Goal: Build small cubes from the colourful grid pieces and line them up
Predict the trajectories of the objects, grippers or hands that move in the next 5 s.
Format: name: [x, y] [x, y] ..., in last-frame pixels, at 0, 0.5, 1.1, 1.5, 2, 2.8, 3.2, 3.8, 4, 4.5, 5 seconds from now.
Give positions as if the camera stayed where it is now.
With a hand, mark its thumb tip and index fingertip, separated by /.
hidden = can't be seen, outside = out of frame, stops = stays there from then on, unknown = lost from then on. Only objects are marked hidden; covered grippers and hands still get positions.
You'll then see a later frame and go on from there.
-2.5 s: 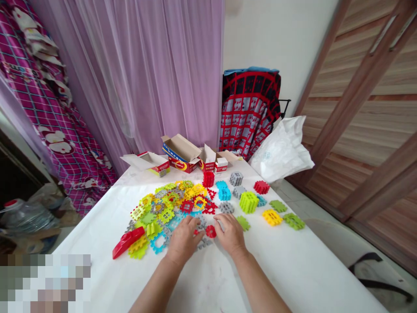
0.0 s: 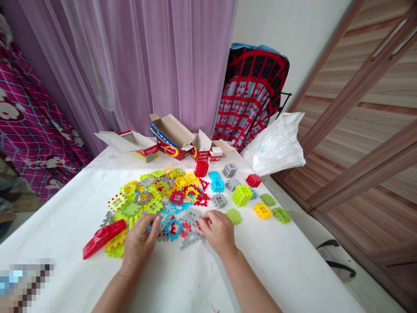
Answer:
grey square grid piece: [194, 217] [192, 217] [222, 200] stops
right hand: [200, 219]/[202, 221] [197, 224]/[197, 216] [224, 204]/[231, 201] [222, 204]/[229, 201] [222, 205]/[228, 201] [223, 205]/[228, 201] [232, 212]/[224, 211] [227, 211]/[220, 210] [226, 211]/[219, 210] [230, 211]/[223, 210] [232, 211]/[225, 209]

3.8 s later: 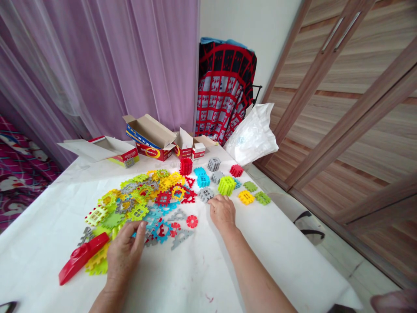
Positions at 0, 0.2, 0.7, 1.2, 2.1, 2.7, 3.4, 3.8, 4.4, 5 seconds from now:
left hand: [145, 225]/[145, 226] [145, 225]/[145, 227] [144, 225]/[145, 227] [145, 225]/[144, 227] [144, 225]/[144, 226] [143, 224]/[144, 226] [148, 228]/[150, 231] [112, 235]/[116, 233] [122, 215]/[126, 213] [158, 211]/[153, 217]
right hand: [214, 204]/[207, 205] [213, 204]/[206, 204] [216, 204]/[210, 204] [219, 203]/[212, 202] [212, 205]/[206, 204] [213, 205]/[207, 206] [201, 213]/[194, 218] [200, 214]/[193, 218] [199, 214]/[192, 219] [200, 213]/[192, 214]

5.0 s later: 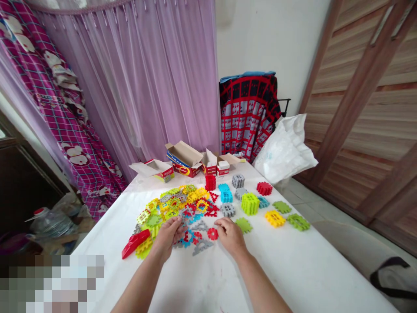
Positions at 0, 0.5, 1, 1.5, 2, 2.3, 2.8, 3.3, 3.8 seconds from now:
grey square grid piece: [181, 230] [205, 224] [208, 221] [228, 207] stops
left hand: [184, 217]/[181, 221] [202, 219]/[198, 222] [195, 218]/[196, 218] [190, 232]/[191, 229] stops
right hand: [221, 226]/[214, 226] [213, 227]/[211, 209] [213, 225]/[214, 214] [229, 211]/[233, 209] stops

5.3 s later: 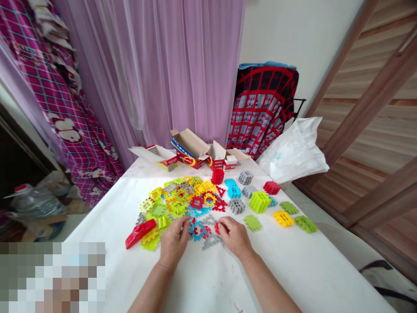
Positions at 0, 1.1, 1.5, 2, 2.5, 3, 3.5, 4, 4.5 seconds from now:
grey square grid piece: hidden hidden [173, 186] [212, 215] [210, 218] [217, 216] [237, 202] stops
left hand: [187, 222]/[190, 219] [172, 192]/[169, 189] [170, 186]/[169, 190] [211, 218]/[205, 224] [206, 217]/[202, 227] [206, 218]/[207, 223] [207, 219]/[209, 224] [210, 222]/[211, 225] [211, 222]/[211, 225]
right hand: [221, 224]/[217, 225] [222, 220]/[217, 222] [221, 221]/[217, 222] [222, 216]/[217, 212] [213, 231]/[214, 210] [220, 225]/[223, 210] [239, 207]/[247, 202] stops

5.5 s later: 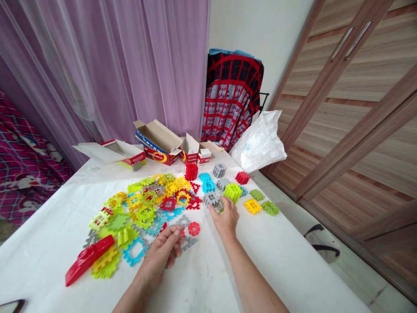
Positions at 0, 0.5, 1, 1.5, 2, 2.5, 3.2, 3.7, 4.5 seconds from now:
left hand: [183, 230]/[184, 229] [183, 229]/[184, 229] [182, 230]/[184, 230] [161, 221]/[163, 220] [176, 253]/[177, 236] [149, 246]/[156, 239] [154, 253]/[163, 244] [148, 254]/[157, 238] [138, 258]/[139, 237]
right hand: [212, 204]/[219, 197] [212, 205]/[219, 198] [212, 204]/[220, 197] [203, 219]/[196, 219] [186, 240]/[182, 227] [197, 223]/[192, 222] [198, 227]/[193, 228] [193, 234]/[187, 236] [187, 240]/[184, 248]

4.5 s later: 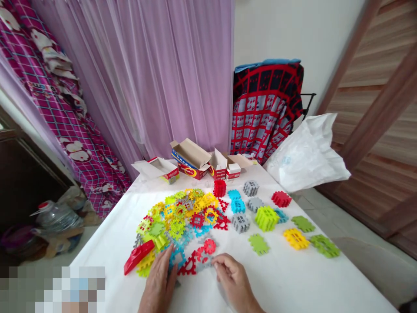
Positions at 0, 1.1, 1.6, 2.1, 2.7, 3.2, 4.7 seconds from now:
lime green square frame piece: hidden hidden hidden hidden [205, 246] [223, 252] [221, 265]
left hand: [172, 266]/[173, 247] [178, 264]/[176, 244] [172, 244]/[175, 240] [179, 230]/[179, 229] [201, 245]/[198, 249] [217, 256]/[215, 259] [218, 251]/[216, 258]
right hand: [213, 262]/[211, 269] [226, 263]/[220, 265] [226, 266]/[220, 267] [226, 270]/[220, 273] [224, 265]/[222, 255] [228, 256]/[225, 252] [232, 280]/[229, 248]

